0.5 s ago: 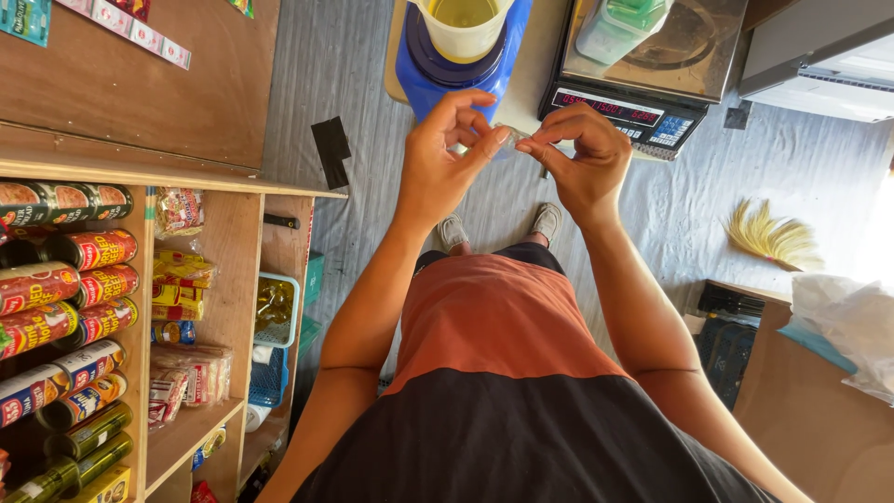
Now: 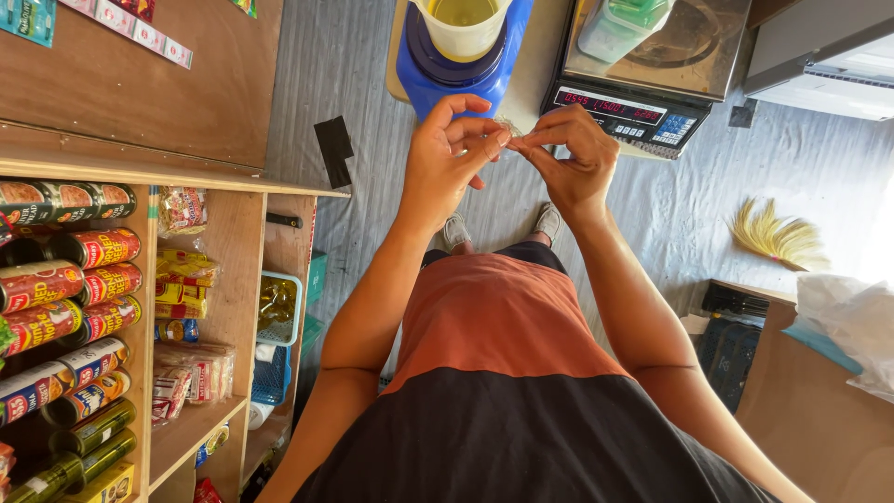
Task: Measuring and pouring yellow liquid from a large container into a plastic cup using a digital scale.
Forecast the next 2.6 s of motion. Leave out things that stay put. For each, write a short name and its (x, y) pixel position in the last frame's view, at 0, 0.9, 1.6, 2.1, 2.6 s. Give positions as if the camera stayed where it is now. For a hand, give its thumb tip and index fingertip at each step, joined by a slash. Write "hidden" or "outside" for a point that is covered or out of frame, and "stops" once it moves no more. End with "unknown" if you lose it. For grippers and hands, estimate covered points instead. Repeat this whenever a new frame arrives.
small clear plastic bag: (508, 133) (502, 133) (499, 128) (493, 142) (493, 151)
left hand: (505, 136)/(489, 108) (501, 143)/(489, 120) (493, 142)/(483, 120) (490, 141)/(483, 136) (480, 139)/(486, 133)
right hand: (509, 144)/(529, 137) (509, 141)/(510, 135) (502, 140)/(515, 130) (498, 136)/(497, 137) (509, 144)/(510, 160)

